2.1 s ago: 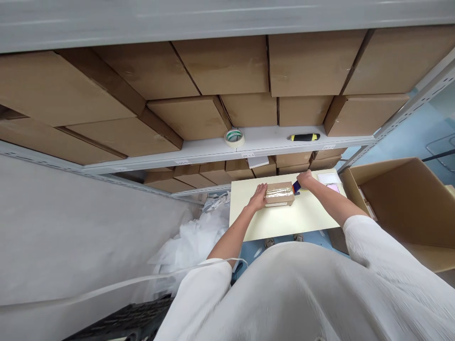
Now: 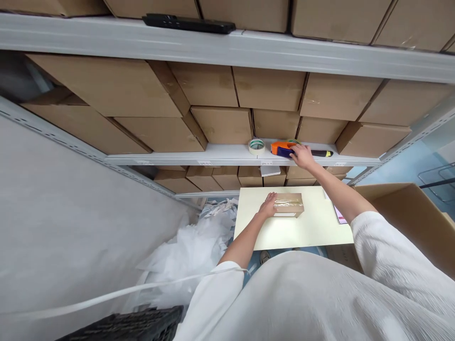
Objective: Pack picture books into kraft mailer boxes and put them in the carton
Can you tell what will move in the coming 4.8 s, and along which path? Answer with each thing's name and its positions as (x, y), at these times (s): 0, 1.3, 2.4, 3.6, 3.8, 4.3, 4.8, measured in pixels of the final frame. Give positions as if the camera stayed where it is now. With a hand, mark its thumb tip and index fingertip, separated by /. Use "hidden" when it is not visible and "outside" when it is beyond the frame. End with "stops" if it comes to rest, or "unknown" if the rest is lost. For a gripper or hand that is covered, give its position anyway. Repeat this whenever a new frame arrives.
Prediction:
white shipping label: (332, 194) (332, 194) (334, 189) (336, 185) (335, 186) (331, 187) (325, 185)
left hand: (277, 210)/(277, 193) (282, 216)/(281, 198) (324, 207)/(324, 201) (333, 192)/(331, 188) (330, 192)/(331, 188) (321, 191)/(319, 186) (316, 191)/(312, 184)
right hand: (291, 154)/(289, 148) (288, 212)/(293, 200) (331, 194)/(330, 193) (336, 190)/(335, 191) (338, 189)/(337, 190) (350, 188)/(348, 190) (354, 190)/(352, 190)

